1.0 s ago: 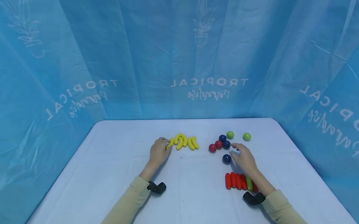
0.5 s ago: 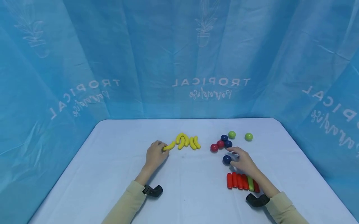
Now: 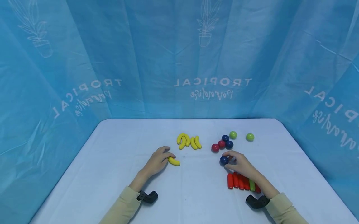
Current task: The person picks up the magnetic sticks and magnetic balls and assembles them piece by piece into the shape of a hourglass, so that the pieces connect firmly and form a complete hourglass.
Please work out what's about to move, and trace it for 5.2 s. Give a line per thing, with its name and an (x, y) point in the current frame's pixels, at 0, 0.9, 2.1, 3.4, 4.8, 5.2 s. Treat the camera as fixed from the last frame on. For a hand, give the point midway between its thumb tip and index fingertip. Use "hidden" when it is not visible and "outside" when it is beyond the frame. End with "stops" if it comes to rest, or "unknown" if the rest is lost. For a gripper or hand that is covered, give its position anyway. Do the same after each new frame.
yellow curved magnetic stick: (174, 162) (182, 165) (183, 179) (183, 180) (184, 179) (185, 182)
dark blue magnetic ball: (224, 161) (207, 162) (189, 167) (187, 167) (185, 164) (183, 167)
yellow curved magnetic stick: (198, 142) (198, 142) (198, 142) (197, 142) (198, 162) (194, 163)
left hand: (168, 156) (181, 162) (185, 167) (185, 166) stops
right hand: (219, 160) (203, 162) (206, 149) (194, 139) (197, 157) (193, 161)

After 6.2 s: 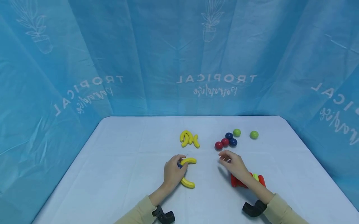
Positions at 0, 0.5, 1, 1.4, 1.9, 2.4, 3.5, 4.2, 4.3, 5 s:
yellow curved magnetic stick: (187, 183) (188, 182) (190, 183) (194, 183) (194, 183) (197, 183) (196, 184) (197, 180) (197, 180) (201, 186)
dark blue magnetic ball: (180, 165) (179, 164) (180, 167) (186, 173) (186, 174) (186, 174) (183, 178) (184, 176) (184, 176) (187, 185)
yellow curved magnetic stick: (188, 161) (189, 160) (189, 159) (191, 160) (190, 160) (190, 160) (185, 162) (185, 160) (184, 160) (184, 170)
dark blue magnetic ball: (233, 142) (233, 142) (234, 145) (221, 150) (201, 156) (200, 156) (194, 159) (192, 156) (192, 155) (191, 162)
yellow curved magnetic stick: (196, 141) (196, 141) (196, 141) (196, 141) (196, 141) (196, 141) (196, 140) (204, 149) (205, 153) (203, 160)
right hand: (214, 157) (229, 145) (228, 143) (214, 149) (196, 156) (194, 155) (192, 140) (201, 148) (203, 151) (199, 159)

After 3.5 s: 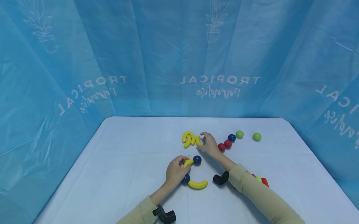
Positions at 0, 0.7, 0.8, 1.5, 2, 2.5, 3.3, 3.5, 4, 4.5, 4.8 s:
yellow curved magnetic stick: (198, 185) (199, 181) (199, 181) (204, 187) (203, 193) (203, 191) (203, 185) (203, 185) (203, 186) (202, 187) (207, 184)
dark blue magnetic ball: (186, 179) (186, 177) (186, 177) (190, 186) (189, 194) (189, 193) (190, 190) (190, 189) (191, 190) (193, 189) (198, 188)
yellow curved magnetic stick: (188, 163) (187, 161) (187, 161) (187, 171) (183, 184) (181, 185) (181, 183) (181, 183) (182, 184) (183, 183) (186, 182)
dark blue magnetic ball: (197, 160) (195, 157) (195, 156) (194, 163) (187, 166) (185, 166) stops
yellow curved magnetic stick: (199, 141) (206, 150) (207, 154) (206, 161) (200, 165) (197, 164) (193, 160) (193, 160) (193, 159) (193, 160) (195, 161)
red magnetic ball: (221, 147) (221, 147) (221, 147) (221, 147) (221, 147) (220, 147) (207, 162) (205, 163) (204, 164) (205, 165) (207, 166)
right hand: (194, 141) (204, 149) (205, 152) (201, 160) (199, 158) (215, 146) (202, 162) (200, 163) (199, 166) (195, 183) (198, 178)

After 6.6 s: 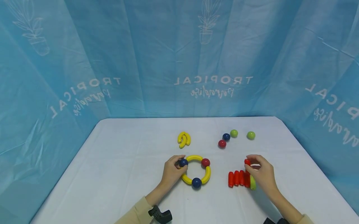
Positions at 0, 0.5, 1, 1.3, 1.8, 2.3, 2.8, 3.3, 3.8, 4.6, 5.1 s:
yellow curved magnetic stick: (207, 177) (207, 177) (207, 177) (207, 177) (207, 177) (207, 177) (207, 177) (207, 177) (205, 161) (195, 156) (195, 157)
dark blue magnetic ball: (196, 183) (196, 183) (196, 183) (196, 183) (196, 183) (196, 183) (196, 183) (196, 183) (207, 175) (205, 157) (205, 156)
yellow curved magnetic stick: (186, 179) (186, 179) (186, 179) (186, 179) (186, 179) (186, 179) (186, 179) (186, 179) (195, 181) (213, 167) (212, 166)
dark blue magnetic ball: (183, 163) (184, 164) (183, 163) (183, 163) (183, 163) (183, 163) (183, 163) (182, 163) (185, 173) (208, 177) (208, 178)
yellow curved magnetic stick: (194, 158) (194, 158) (194, 158) (194, 158) (194, 158) (194, 158) (194, 158) (194, 158) (187, 160) (195, 178) (194, 178)
red magnetic ball: (205, 162) (205, 162) (205, 162) (205, 162) (205, 162) (205, 162) (205, 162) (205, 162) (196, 156) (187, 165) (187, 166)
red straight magnetic stick: (248, 163) (210, 154) (207, 155) (207, 154) (207, 154) (207, 154) (207, 154) (207, 154) (197, 149) (189, 162) (187, 158)
green straight magnetic stick: (253, 182) (253, 182) (253, 182) (253, 182) (253, 182) (254, 175) (209, 170) (199, 178) (209, 168) (206, 150) (205, 150)
right hand: (241, 161) (205, 150) (202, 155) (213, 155) (244, 172) (247, 169) (203, 169) (192, 177) (201, 171) (202, 153) (233, 161)

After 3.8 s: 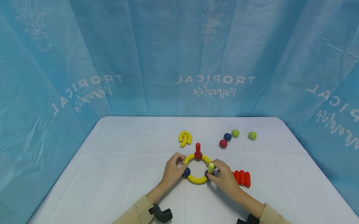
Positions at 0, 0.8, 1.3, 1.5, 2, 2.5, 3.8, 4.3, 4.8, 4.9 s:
yellow curved magnetic stick: (207, 161) (197, 155) stops
dark blue magnetic ball: (208, 174) (206, 157) stops
yellow curved magnetic stick: (197, 180) (214, 167) (213, 165) stops
dark blue magnetic ball: (186, 172) (210, 177) stops
yellow curved magnetic stick: (188, 159) (196, 177) stops
red magnetic ball: (198, 156) (188, 165) stops
red straight magnetic stick: (198, 148) (190, 161) (189, 158) stops
green straight magnetic stick: (211, 168) (207, 149) stops
red straight magnetic stick: (247, 179) (247, 179) (247, 179) (247, 179) (251, 175) (218, 167) (210, 172) stops
red magnetic ball: (223, 144) (223, 144) (223, 144) (223, 144) (223, 144) (223, 144) (223, 143) (222, 151) (211, 164) (212, 165)
right hand: (203, 171) (203, 152) (235, 161) (241, 169) (243, 171) (211, 165) (217, 145) (214, 150) (204, 164) (204, 165)

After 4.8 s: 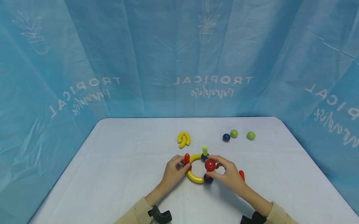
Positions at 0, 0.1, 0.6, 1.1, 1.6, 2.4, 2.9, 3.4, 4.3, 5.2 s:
yellow curved magnetic stick: (195, 157) (195, 157) (197, 158) (195, 160) (191, 175) (193, 182) stops
dark blue magnetic ball: (205, 157) (205, 157) (206, 157) (203, 156) (190, 162) (186, 167) stops
yellow curved magnetic stick: (212, 164) (212, 164) (212, 162) (212, 162) (197, 159) (196, 159) stops
dark blue magnetic ball: (208, 179) (208, 179) (212, 179) (214, 178) (214, 165) (210, 162) (207, 160) stops
yellow curved magnetic stick: (194, 179) (194, 179) (198, 181) (202, 183) (211, 179) (212, 177) (212, 175) (212, 171) stops
red magnetic ball: (187, 166) (187, 166) (189, 171) (190, 173) (200, 184) (204, 184) (207, 182) stops
red straight magnetic stick: (187, 159) (187, 159) (192, 164) (196, 167) (202, 172) stops
green straight magnetic stick: (205, 150) (205, 150) (204, 151) (203, 152) (191, 157) (193, 163) stops
red straight magnetic stick: (209, 174) (209, 174) (207, 169) (209, 168) (210, 163) (208, 161) hidden hidden hidden hidden
red magnetic ball: (210, 165) (210, 165) (202, 161) (204, 160) (204, 161) (202, 161) stops
red straight magnetic stick: (242, 176) (242, 176) (242, 176) (242, 176) (242, 176) (242, 176) (242, 176) (241, 170) (240, 160) (197, 149)
left hand: (186, 161) (186, 160) (190, 165) (193, 168) (196, 173) (190, 162) stops
right hand: (202, 165) (203, 165) (202, 169) (204, 168) (203, 162) (200, 160) (198, 159) (218, 159) (233, 158) (195, 147)

